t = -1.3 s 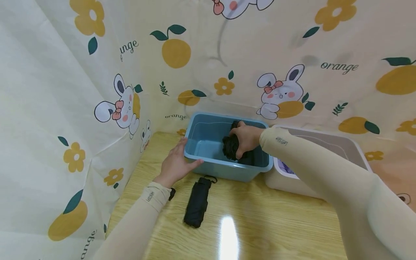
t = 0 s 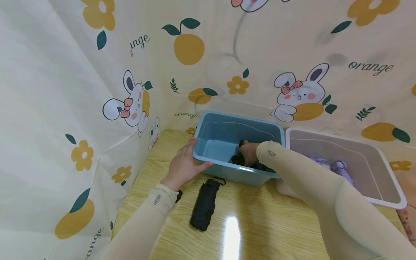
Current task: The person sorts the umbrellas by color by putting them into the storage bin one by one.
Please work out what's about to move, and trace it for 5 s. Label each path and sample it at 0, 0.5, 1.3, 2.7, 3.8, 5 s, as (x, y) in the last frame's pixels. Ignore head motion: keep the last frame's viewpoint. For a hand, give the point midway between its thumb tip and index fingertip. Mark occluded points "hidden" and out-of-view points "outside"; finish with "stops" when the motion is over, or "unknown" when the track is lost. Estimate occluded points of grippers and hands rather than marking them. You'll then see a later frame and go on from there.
right hand: (244, 161) (244, 160) (250, 158) (242, 212) (203, 216) (200, 217)

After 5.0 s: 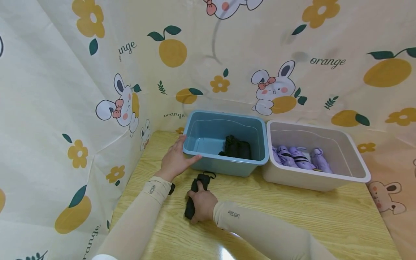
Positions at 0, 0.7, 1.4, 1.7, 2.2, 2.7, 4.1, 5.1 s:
black folded umbrella: (195, 196) (197, 197) (199, 198) (211, 206) (234, 195) (244, 147) (220, 141) (219, 144)
right hand: (192, 208) (195, 210) (198, 211) (212, 221) (237, 212) (244, 162) (220, 146) (219, 152)

